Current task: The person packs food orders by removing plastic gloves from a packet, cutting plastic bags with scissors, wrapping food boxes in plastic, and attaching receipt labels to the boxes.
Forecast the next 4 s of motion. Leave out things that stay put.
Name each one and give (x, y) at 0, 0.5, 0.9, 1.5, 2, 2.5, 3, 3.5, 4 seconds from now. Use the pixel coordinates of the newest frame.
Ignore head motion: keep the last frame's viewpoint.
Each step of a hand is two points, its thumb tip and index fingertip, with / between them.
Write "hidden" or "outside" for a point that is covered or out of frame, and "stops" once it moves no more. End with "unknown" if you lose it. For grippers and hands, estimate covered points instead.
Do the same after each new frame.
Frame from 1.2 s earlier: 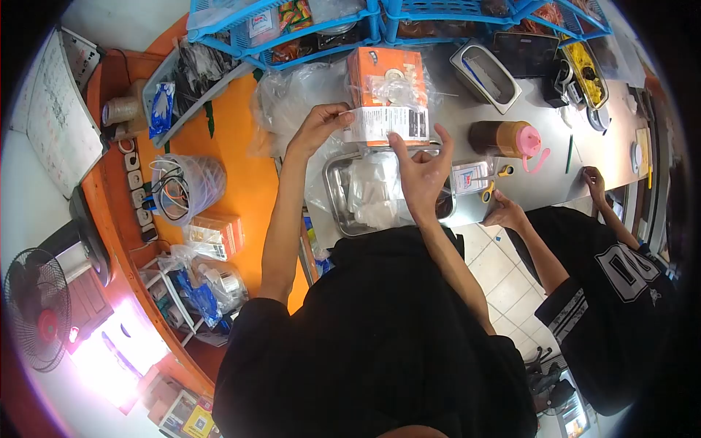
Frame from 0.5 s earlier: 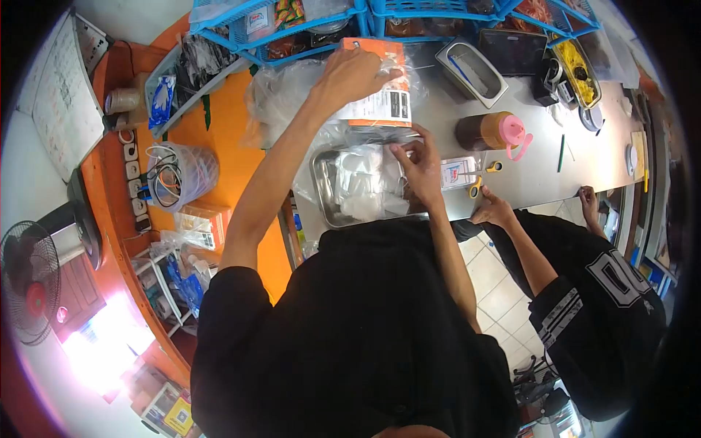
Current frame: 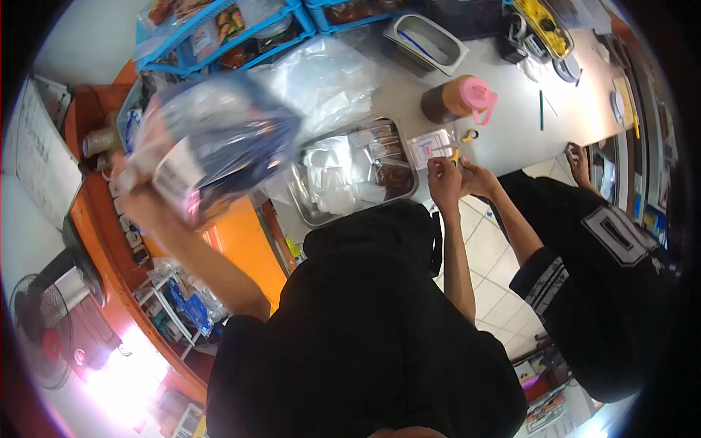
orange food box wrapped in plastic with receipt label: (214, 148) (184, 194) (192, 172) stops
yellow-handled scissors: (457, 146) (462, 139) (472, 140) (498, 119) stops
bunch of crumpled white paper and plastic: (337, 175) (337, 175) (337, 175) (337, 175) (338, 165) (340, 151) (246, 63) (251, 54) hidden
small clear glove packet with red and blue print: (430, 148) (430, 148) (430, 148) (430, 148) (430, 148) (430, 148) (430, 148) (430, 148) (434, 183)
left hand: (124, 164)/(124, 154) (137, 202)/(148, 205) (153, 172)/(163, 186) (159, 205)/(162, 206) (354, 197)/(340, 164) (336, 177)/(325, 154) (249, 81)/(233, 69) (254, 67)/(227, 45) (414, 213)/(426, 195)
right hand: (430, 163)/(431, 162) (440, 147)/(453, 139) (468, 142)/(482, 139) (443, 146)/(452, 143) (456, 146)/(454, 141) (454, 146)/(451, 144) (445, 145)/(448, 141) (461, 141)/(463, 135) (474, 211)/(465, 201)

